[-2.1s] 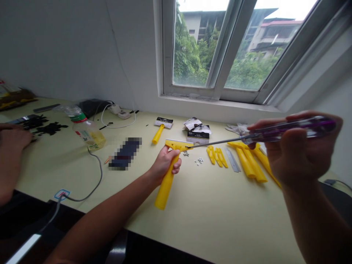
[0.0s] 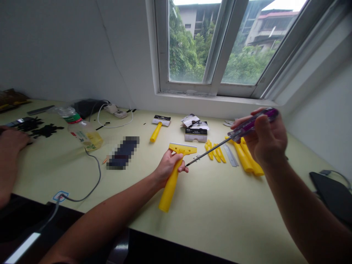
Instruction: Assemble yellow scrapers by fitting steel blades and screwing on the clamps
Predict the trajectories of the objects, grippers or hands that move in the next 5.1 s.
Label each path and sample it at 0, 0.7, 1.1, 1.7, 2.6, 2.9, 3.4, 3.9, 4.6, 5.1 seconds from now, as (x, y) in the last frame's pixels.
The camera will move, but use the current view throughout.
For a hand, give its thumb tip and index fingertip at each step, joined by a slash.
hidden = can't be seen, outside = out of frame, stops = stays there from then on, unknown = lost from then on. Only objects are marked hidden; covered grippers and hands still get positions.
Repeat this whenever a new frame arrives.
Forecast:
purple-handled screwdriver: (234, 136) (236, 137) (214, 156) (208, 170) (202, 153) (203, 154) (205, 153) stops
left hand: (185, 154)/(182, 149) (188, 156)/(186, 150) (184, 153)/(182, 149) (182, 151)/(180, 149) (187, 156)/(187, 151) stops
right hand: (258, 117)/(254, 115) (259, 117)/(255, 114) (207, 162)/(209, 163) (188, 165)/(187, 163) (194, 156)/(195, 155) (197, 156)/(196, 157) (197, 157)/(200, 157) (200, 156)/(196, 156) (197, 155)/(194, 155) (198, 156)/(199, 156)

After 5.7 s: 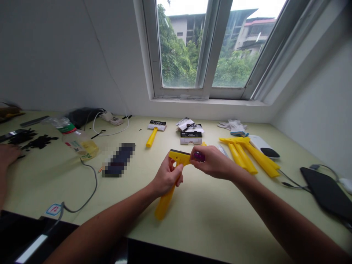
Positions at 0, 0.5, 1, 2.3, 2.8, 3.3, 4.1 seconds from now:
yellow scraper with steel blade: (172, 180) (171, 183) (173, 187) (166, 177) (165, 175) (163, 172) (161, 170)
purple-handled screwdriver: (199, 156) (270, 158) (269, 165) (230, 136) (220, 135) (215, 135) (212, 136)
left hand: (184, 164)/(182, 159) (185, 163)/(182, 158) (189, 168)/(187, 161) (178, 156)/(175, 152) (173, 152)/(169, 149) (171, 150)/(167, 147) (168, 149)/(165, 145)
right hand: (194, 161)/(194, 162) (297, 140)/(301, 159) (315, 159)/(315, 179) (233, 137)/(237, 124) (233, 131)/(232, 113) (228, 136)/(227, 117) (226, 132)/(225, 115)

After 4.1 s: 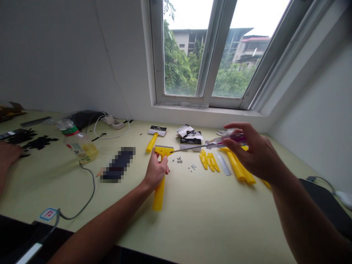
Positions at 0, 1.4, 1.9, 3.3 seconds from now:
yellow scraper with steel blade: (161, 176) (151, 163) (162, 173) (171, 177)
purple-handled screwdriver: (212, 144) (199, 155) (177, 197) (177, 197)
left hand: (169, 155)/(166, 151) (153, 144)/(146, 143) (169, 152)/(163, 151) (181, 163)/(178, 155)
right hand: (225, 140)/(225, 124) (209, 157)/(217, 158) (187, 182)/(190, 189) (194, 158)/(195, 159)

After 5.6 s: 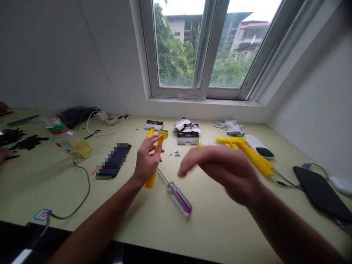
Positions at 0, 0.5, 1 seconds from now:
right hand: (197, 159)/(180, 164) (170, 153)/(171, 155) (186, 151)/(185, 153)

